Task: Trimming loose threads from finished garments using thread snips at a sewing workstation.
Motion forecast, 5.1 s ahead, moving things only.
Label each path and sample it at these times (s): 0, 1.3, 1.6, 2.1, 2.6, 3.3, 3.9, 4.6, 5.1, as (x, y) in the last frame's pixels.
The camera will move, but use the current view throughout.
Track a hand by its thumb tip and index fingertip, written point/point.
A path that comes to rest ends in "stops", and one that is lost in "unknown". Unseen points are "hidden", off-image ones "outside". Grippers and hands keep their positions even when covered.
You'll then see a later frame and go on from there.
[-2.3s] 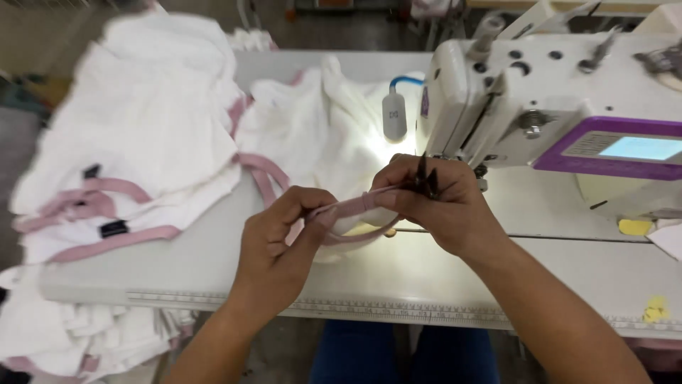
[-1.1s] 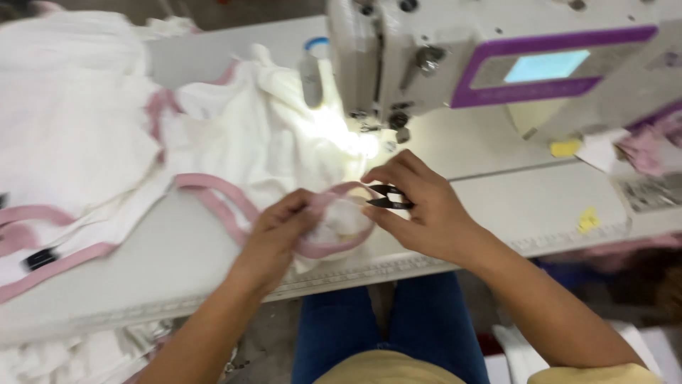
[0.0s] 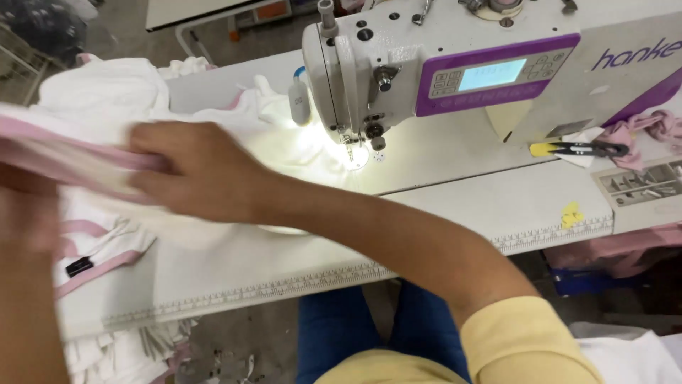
white shirt with pink trim: (218, 171) (235, 155) (242, 159) (243, 158) (243, 156) (242, 155) (241, 154) (235, 148) (265, 190)
left hand: (84, 193)/(103, 158) (338, 162)/(338, 155) (328, 178)/(337, 185) (331, 175)/(333, 184) (325, 177)/(334, 181) (323, 177)/(332, 183) (323, 178)/(332, 180) (325, 182)/(322, 186) (301, 199)/(303, 199)
right hand: (143, 184)/(159, 182) (368, 186)/(354, 168) (372, 181)/(360, 167) (365, 189)/(351, 180) (365, 191)/(351, 182) (363, 190)/(350, 182) (367, 193)/(353, 185) (396, 181)/(380, 181) (353, 273)/(342, 246)

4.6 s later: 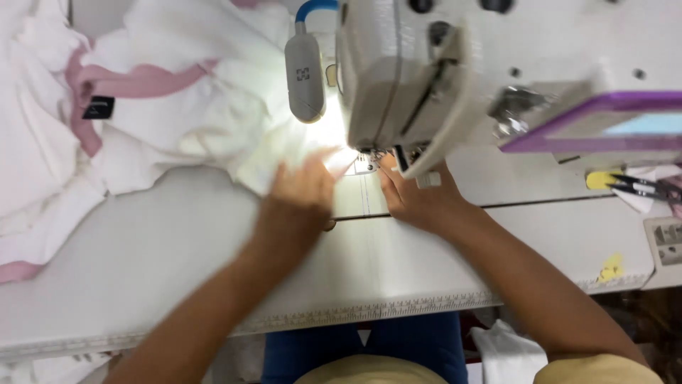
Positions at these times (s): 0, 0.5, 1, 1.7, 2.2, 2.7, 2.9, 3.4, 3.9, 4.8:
white shirt with pink trim: (197, 107) (243, 185) (208, 239) (242, 264) (276, 275) (270, 275) (270, 276) (265, 265) (256, 267) (262, 263)
left hand: (330, 181)/(325, 185) (291, 191)/(294, 193) (341, 207)/(351, 205) (358, 218)/(345, 191) (349, 178)/(342, 193) (337, 169)/(333, 186) (340, 171)/(336, 187) (342, 171)/(338, 181) (332, 172)/(333, 184) (343, 177)/(334, 190)
right hand: (411, 174)/(391, 170) (357, 312)/(347, 278) (397, 252)/(392, 256) (367, 217)/(359, 194) (394, 209)/(379, 208) (387, 211)/(361, 191) (388, 212)/(361, 193) (370, 218)/(362, 198) (360, 176)/(361, 177) (362, 177)/(361, 188)

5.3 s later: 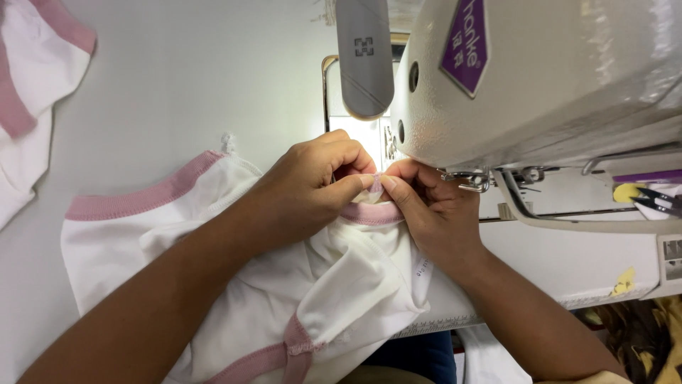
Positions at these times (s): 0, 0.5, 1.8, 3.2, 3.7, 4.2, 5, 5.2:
black thread snips: (658, 202) (658, 202) (658, 202) (658, 202) (658, 202) (645, 193) (501, 237) (429, 237)
white shirt with pink trim: (261, 283) (265, 284) (267, 281) (266, 281) (331, 331) (281, 357) (262, 345) (275, 369)
left hand: (367, 181)/(358, 194) (362, 180)/(361, 196) (366, 181)/(363, 196) (367, 176)/(357, 195) (376, 259)/(369, 233) (372, 249)/(391, 230) (367, 224)/(370, 211) (378, 255)/(380, 229)
right hand: (388, 179)/(384, 190) (381, 188)/(377, 190) (386, 188)/(380, 194) (382, 183)/(378, 192) (408, 245)/(408, 253) (665, 216)/(662, 192) (546, 260)/(528, 238) (399, 263)/(426, 223)

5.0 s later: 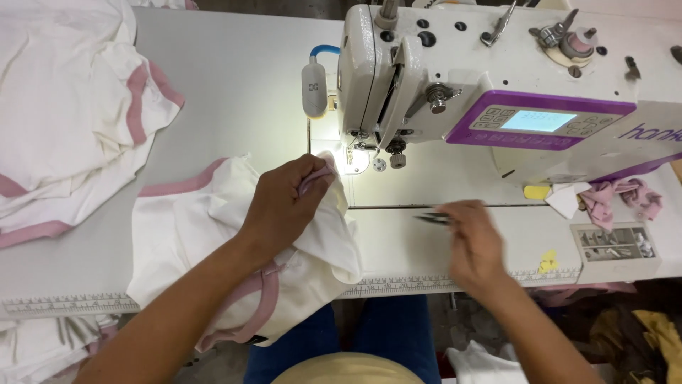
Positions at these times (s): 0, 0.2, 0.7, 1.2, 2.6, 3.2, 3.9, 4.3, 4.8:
black thread snips: (435, 219) (370, 203) (359, 196) (364, 194) (366, 199) (366, 199) (364, 195) (354, 195) (345, 251)
white shirt with pink trim: (256, 256) (262, 264) (261, 258) (258, 242) (258, 239) (260, 238) (257, 239) (261, 248) (256, 268)
left hand: (321, 179)/(326, 178) (325, 191)/(331, 185) (311, 176)/(319, 174) (309, 166)/(315, 182) (308, 172)/(313, 184) (309, 174)/(315, 183) (308, 173)/(314, 184) (311, 169)/(302, 180) (308, 180)/(320, 176)
right hand: (458, 224)/(441, 207) (346, 211)/(360, 183) (331, 190)/(327, 180) (335, 177)/(327, 179) (330, 178)/(327, 185) (330, 177)/(327, 185) (330, 176)/(327, 184) (328, 180)/(329, 181) (321, 228)/(328, 207)

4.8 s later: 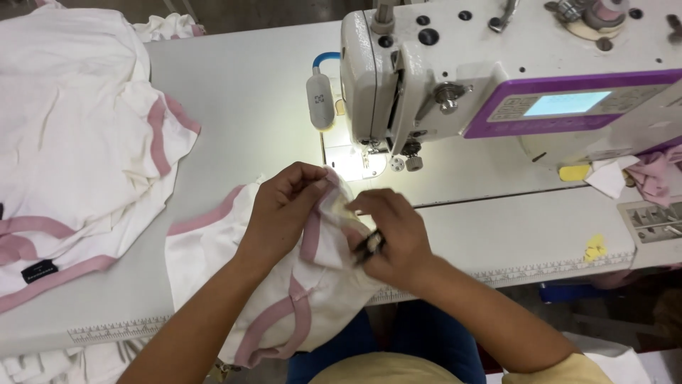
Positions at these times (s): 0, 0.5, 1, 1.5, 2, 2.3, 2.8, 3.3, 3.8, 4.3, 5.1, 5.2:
black thread snips: (368, 246) (366, 209) (384, 199) (378, 181) (384, 178) (375, 190) (385, 180) (374, 194) (364, 201) (365, 202) stops
white shirt with pink trim: (282, 272) (287, 278) (286, 272) (285, 259) (284, 257) (285, 257) (283, 249) (282, 260) (280, 258) (281, 257) (283, 251) (283, 248)
left hand: (322, 181)/(333, 176) (332, 191)/(348, 185) (338, 185)/(345, 188) (341, 170)/(342, 179) (338, 174)/(338, 182) (339, 180)/(338, 185) (342, 175)/(341, 173) (323, 170)/(331, 176) (324, 168)/(333, 176) (328, 170)/(336, 179) (334, 173)/(343, 180) (335, 171)/(343, 179)
right hand: (340, 227)/(344, 205) (352, 196)/(357, 192) (356, 192)/(355, 189) (362, 173)/(360, 187) (365, 170)/(358, 165) (356, 178)/(349, 175) (355, 172)/(345, 179) (368, 190)/(359, 207) (358, 186)/(353, 214) stops

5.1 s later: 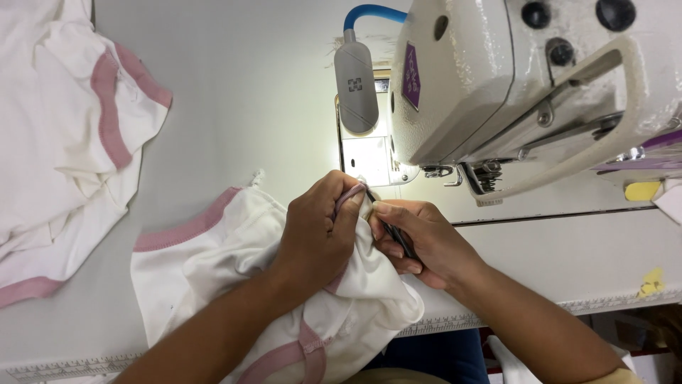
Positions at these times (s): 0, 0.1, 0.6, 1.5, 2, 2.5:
left hand: (353, 191)/(363, 199) (355, 190)/(364, 199) (356, 190)/(364, 199) (357, 193)/(369, 199) (363, 195)/(373, 200) (367, 198)/(371, 205)
right hand: (378, 202)/(373, 236) (379, 201)/(373, 235) (378, 204)/(378, 239) (385, 208)/(384, 242) (385, 207)/(388, 244) (387, 209)/(390, 244)

